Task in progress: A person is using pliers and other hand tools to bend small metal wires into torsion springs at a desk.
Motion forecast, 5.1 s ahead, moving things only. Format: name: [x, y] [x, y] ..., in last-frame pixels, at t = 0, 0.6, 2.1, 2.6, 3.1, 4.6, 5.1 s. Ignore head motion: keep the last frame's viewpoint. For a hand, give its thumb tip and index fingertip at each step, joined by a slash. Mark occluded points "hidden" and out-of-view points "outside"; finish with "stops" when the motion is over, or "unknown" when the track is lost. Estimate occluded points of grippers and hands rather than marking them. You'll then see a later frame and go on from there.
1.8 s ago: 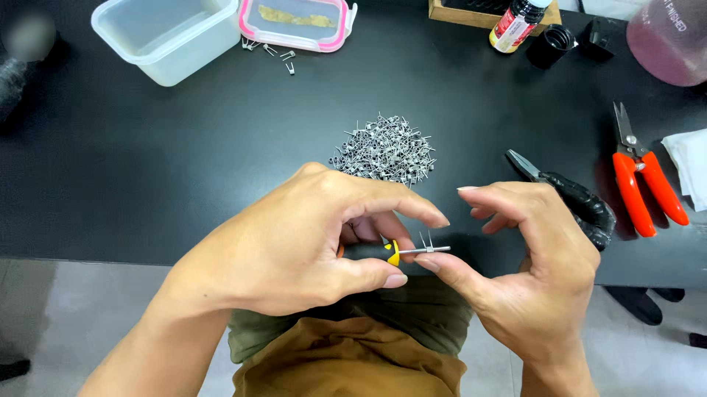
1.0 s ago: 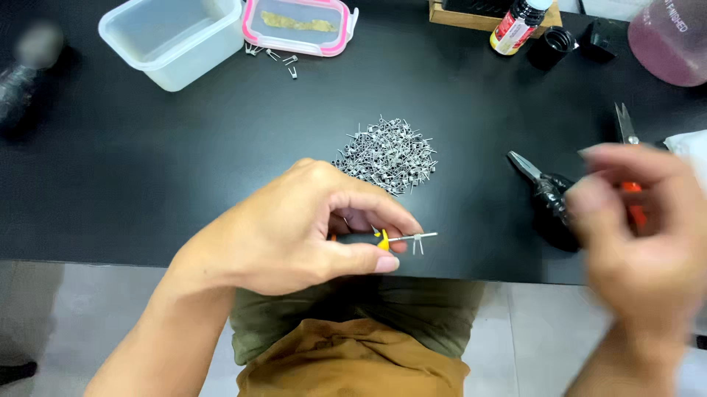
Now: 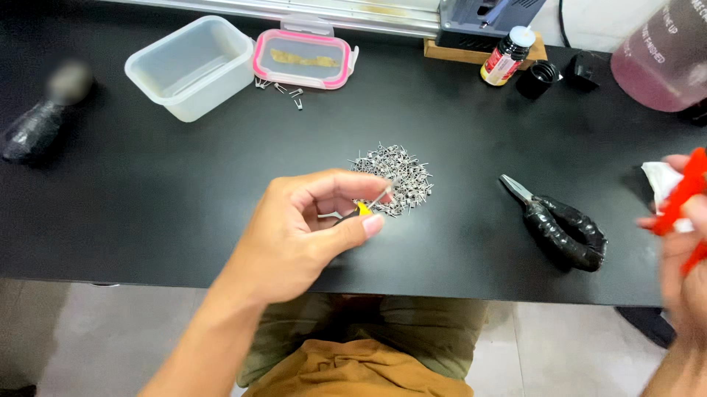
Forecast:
small screwdriver with black and yellow handle: [360, 211] [380, 213] [383, 210] [382, 211] [374, 250] [274, 204] [269, 185]
red-handled snips: [687, 198] [418, 250] [412, 246] [412, 247] [488, 222] hidden [634, 194]
small metal torsion spring: [386, 194] [396, 176] [395, 172] [394, 174] [412, 247] [312, 209] [267, 87]
left hand: [379, 222]/[387, 194] [398, 219]/[386, 180] [402, 212]/[389, 178] [402, 215]/[389, 179] [389, 268]/[413, 250] [282, 219]/[316, 206] [299, 201]/[295, 174]
right hand: [678, 216]/[678, 168] [410, 267]/[393, 285] [404, 270]/[404, 285] [406, 268]/[401, 281] [479, 238]/[456, 216] unknown

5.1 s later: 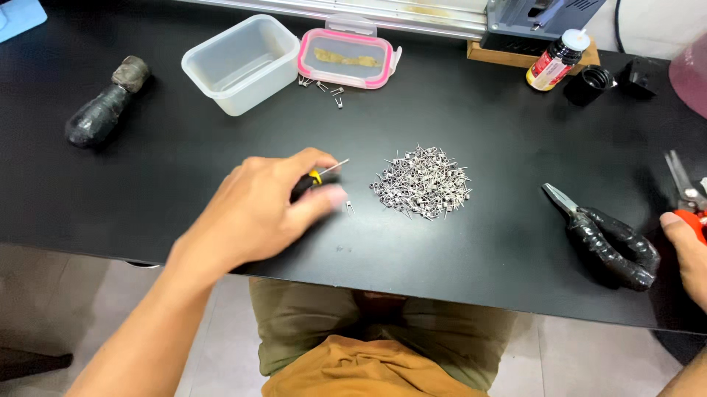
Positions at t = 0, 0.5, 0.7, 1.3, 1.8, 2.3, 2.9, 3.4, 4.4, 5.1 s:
small screwdriver with black and yellow handle: [310, 180] [292, 147] [347, 189] [372, 195] [384, 206] [424, 238] [426, 252] [424, 224] [421, 208] [418, 218]
red-handled snips: [694, 212] outside stops
pliers with black taped handles: [603, 238] [603, 238] [603, 238] [603, 238] [603, 238] [603, 238] [603, 238] [605, 221] [498, 252] [518, 262]
small metal torsion spring: hidden hidden hidden [409, 208] [432, 218] [475, 228] [463, 244] [461, 213] [450, 188] [452, 205]
left hand: [339, 198]/[334, 171] [314, 169]/[307, 136] [364, 198]/[374, 187] [387, 204]/[398, 189] [400, 219]/[410, 203] [440, 253]/[455, 241] [441, 267]/[477, 252] [442, 237]/[468, 211] [434, 221]/[458, 178] [430, 225]/[447, 191]
right hand: [671, 213]/[675, 229] [695, 249]/[687, 245] [496, 251]/[490, 233] [413, 229]/[410, 208] [441, 228]/[438, 227] [471, 233]/[468, 226] [463, 244]/[467, 239] [585, 234]/[599, 186] [481, 250]/[488, 206] [505, 264]/[499, 225]

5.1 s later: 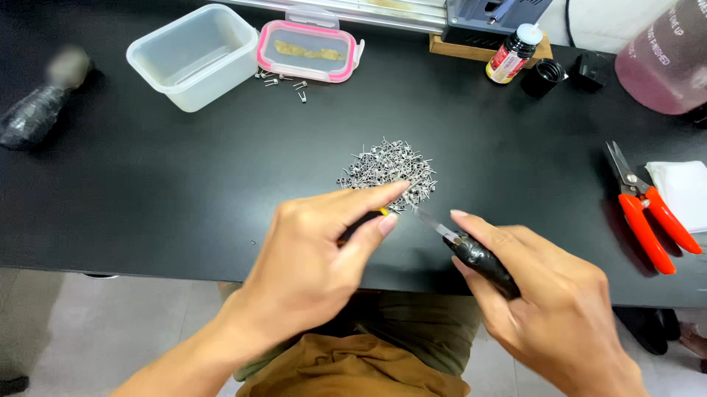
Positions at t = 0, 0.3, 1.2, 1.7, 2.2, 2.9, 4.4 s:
small screwdriver with black and yellow handle: [377, 215] [378, 219] [378, 225] [376, 230] [367, 251] [360, 248] hidden
pliers with black taped handles: [475, 254] [477, 252] [476, 267] [479, 265] [478, 264] [481, 274] [487, 307]
small metal torsion spring: [410, 201] [414, 206] [408, 211] [405, 221] [397, 227] [397, 229] [388, 301]
left hand: [389, 222]/[404, 187] [394, 229]/[414, 208] [390, 234]/[405, 209] [392, 238]/[405, 230] [388, 224]/[394, 241] [386, 229]/[390, 245] [389, 291]/[386, 285]
right hand: [465, 255]/[457, 218] [462, 254]/[452, 219] [463, 268]/[453, 228] [464, 273]/[454, 231] [473, 271]/[452, 230] [468, 282]/[452, 237] [470, 283]/[438, 266]

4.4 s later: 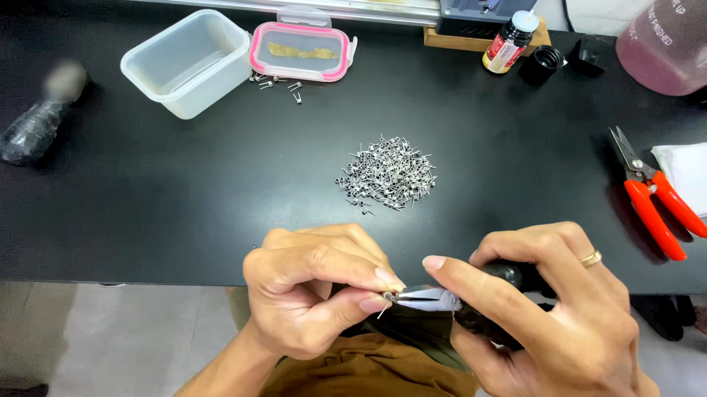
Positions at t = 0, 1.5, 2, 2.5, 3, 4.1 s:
pliers with black taped handles: [486, 303] [509, 286] [489, 307] [483, 307] [487, 314] [487, 306]
small metal torsion spring: [388, 300] [386, 288] [390, 299] [390, 301] [387, 321] [392, 306]
left hand: [388, 291]/[385, 284] [386, 279]/[377, 274] [386, 282]/[379, 284] [380, 278]/[379, 286] [385, 311]/[376, 310] [395, 299]/[386, 295]
right hand: [472, 278]/[438, 263] [491, 270]/[463, 239] [474, 296]/[442, 268] [473, 292]/[436, 268] [460, 306]/[424, 287] [474, 283]/[440, 269]

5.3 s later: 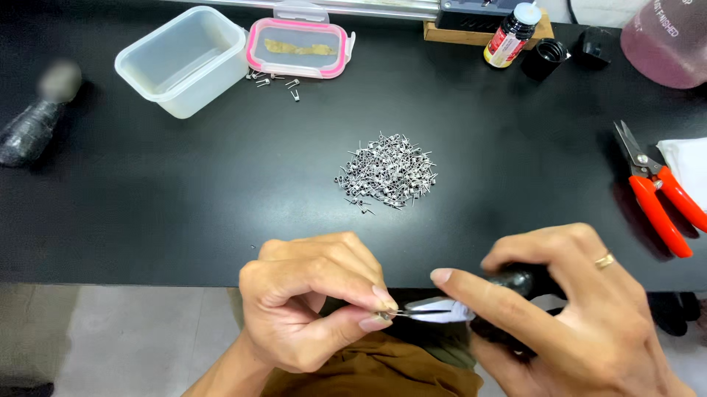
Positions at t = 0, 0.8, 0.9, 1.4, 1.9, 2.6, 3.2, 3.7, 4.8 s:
small screwdriver with black and yellow handle: hidden [392, 270] [391, 267] [362, 217] [333, 264] hidden hidden hidden hidden
pliers with black taped handles: [497, 308] [483, 253] [485, 253] [512, 243] [518, 273] [499, 290] [509, 289] [502, 287] [496, 291]
small metal torsion spring: [388, 314] [442, 264] [439, 262] [405, 217] [384, 273] [381, 292] [387, 273] [391, 302] [399, 298]
left hand: [389, 309]/[381, 305] [408, 288]/[449, 266] [411, 285]/[448, 264] [390, 226]/[404, 212] [386, 274]/[376, 262] [384, 289]/[379, 283] [388, 269]/[380, 264] [393, 295]/[384, 289] [397, 285]/[391, 287]
right hand: [477, 290]/[445, 275] [465, 261]/[458, 232] [446, 268]/[456, 233] [501, 254]/[471, 205] [502, 256]/[464, 225] [506, 258]/[439, 253] [512, 277]/[453, 241] [499, 260]/[444, 248] [486, 263]/[438, 257]

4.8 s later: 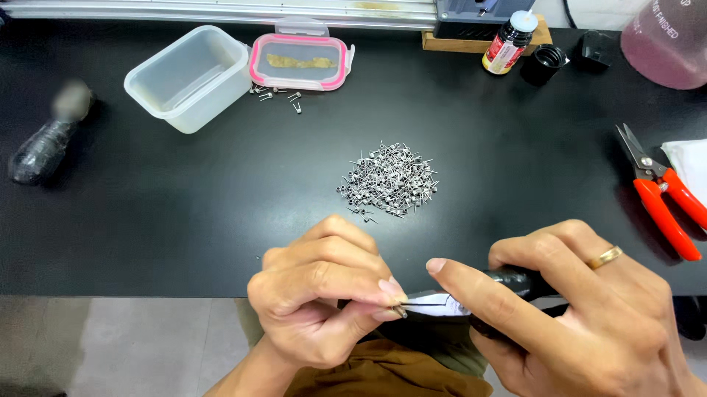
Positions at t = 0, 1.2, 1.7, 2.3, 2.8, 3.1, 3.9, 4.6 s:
small screwdriver with black and yellow handle: hidden hidden [397, 276] [383, 246] [373, 224] [373, 224] [367, 239] [362, 238]
pliers with black taped handles: [497, 300] [512, 286] [505, 256] [506, 265] [411, 305] [409, 304] [423, 323] [418, 337]
small metal torsion spring: [400, 309] [393, 305] [438, 266] [422, 246] [408, 222] [407, 223] [401, 240] [394, 239]
left hand: [398, 296]/[391, 298] [393, 291]/[382, 295] [427, 298]/[439, 272] [396, 261]/[422, 244] [390, 236]/[407, 221] [392, 237]/[408, 224] [387, 253]/[402, 241] [383, 253]/[396, 244]
right hand: [487, 272]/[438, 267] [507, 270]/[454, 256] [445, 260]/[467, 250] [480, 273]/[476, 237] [408, 302]/[374, 277] [406, 297]/[371, 279] [417, 317]/[385, 299] [408, 338]/[378, 314]

